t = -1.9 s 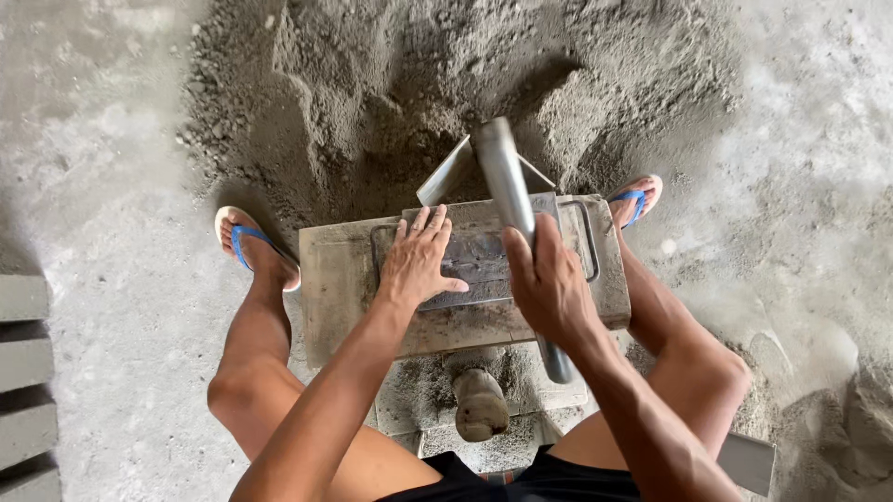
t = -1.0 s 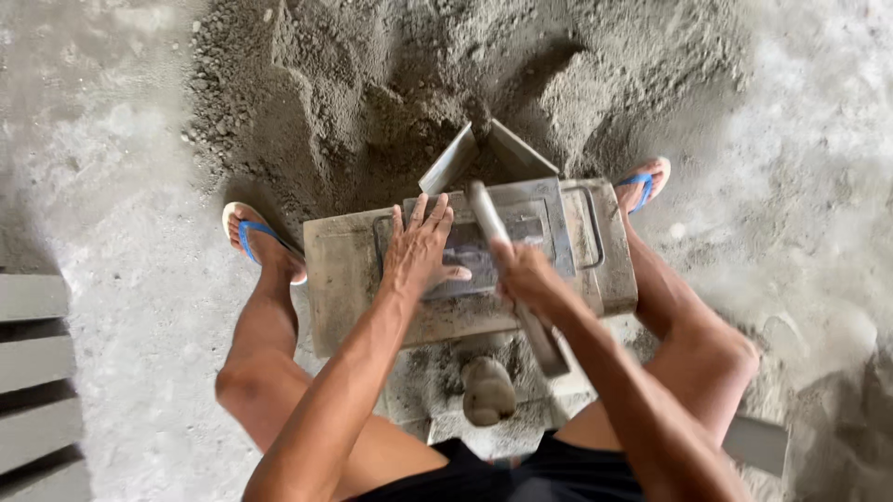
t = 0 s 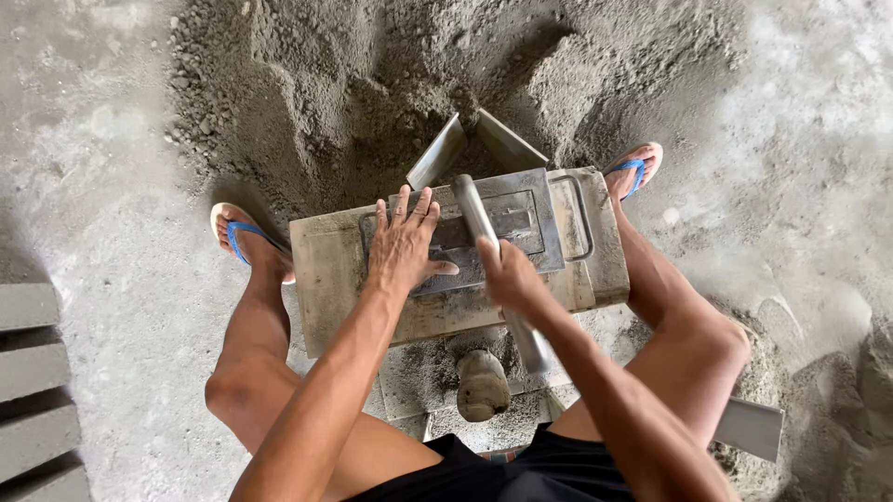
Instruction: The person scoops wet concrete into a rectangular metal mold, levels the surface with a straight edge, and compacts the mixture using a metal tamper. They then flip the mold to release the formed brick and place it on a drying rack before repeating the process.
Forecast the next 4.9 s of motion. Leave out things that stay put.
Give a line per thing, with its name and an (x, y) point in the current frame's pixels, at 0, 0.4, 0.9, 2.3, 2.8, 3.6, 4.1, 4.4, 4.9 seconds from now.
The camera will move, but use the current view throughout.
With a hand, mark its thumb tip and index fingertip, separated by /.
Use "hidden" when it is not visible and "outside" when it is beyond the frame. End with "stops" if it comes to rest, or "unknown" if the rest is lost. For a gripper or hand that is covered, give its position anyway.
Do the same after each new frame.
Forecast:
metal pipe: (500, 273) (514, 270) (503, 275) (592, 224) stops
rectangular metal brick mold with handles: (472, 234) (472, 234) (472, 234) (476, 251) (462, 222) (502, 410) (493, 369) (487, 364) (476, 359)
metal tamper plate with grip: (466, 237) (467, 243) (470, 234) (476, 249) (463, 231) (504, 423) (506, 427) (506, 427) (504, 413)
left hand: (455, 283)/(435, 216) (453, 282)/(431, 217) (453, 281)/(431, 218) (376, 225)/(379, 243) (363, 236)/(370, 259) (398, 383)/(399, 397) (412, 361)/(414, 374) (406, 366)/(407, 367) (539, 457)/(519, 406)
right hand: (480, 250)/(488, 278) (496, 238)/(498, 271) (487, 252)/(491, 277) (561, 193)/(556, 194) (522, 150)/(514, 155) (612, 352)/(600, 362) (575, 339)/(570, 354) (561, 338)/(562, 339) (574, 435)/(560, 414)

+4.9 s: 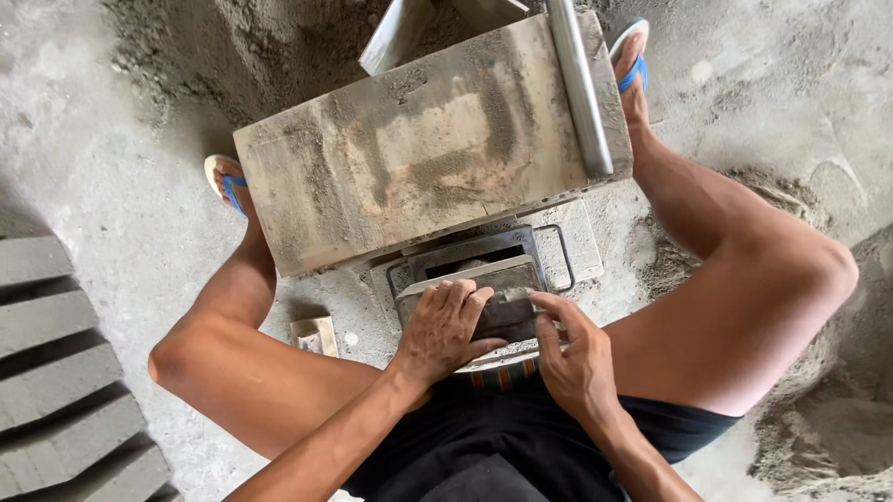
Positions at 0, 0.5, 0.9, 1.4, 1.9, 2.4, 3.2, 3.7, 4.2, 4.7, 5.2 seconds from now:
metal tamper plate with grip: (481, 310) (460, 297) (281, 209) (283, 197) (282, 194) (282, 194) (282, 194) (282, 194) (282, 194) (282, 194) hidden
fresh concrete brick: (472, 283) (472, 283) (472, 283) (472, 283) (472, 283) (475, 307) hidden hidden hidden outside outside
left hand: (511, 348)/(486, 297) (484, 329)/(454, 281) (278, 190)/(245, 202) (277, 172)/(244, 183) (326, 238)/(356, 243) (375, 278)/(417, 287) unknown
right hand: (544, 321)/(529, 300) (519, 308)/(505, 288) (345, 252)/(326, 247) (309, 163)/(271, 135) (544, 199)/(532, 195) (543, 249)/(522, 270) unknown

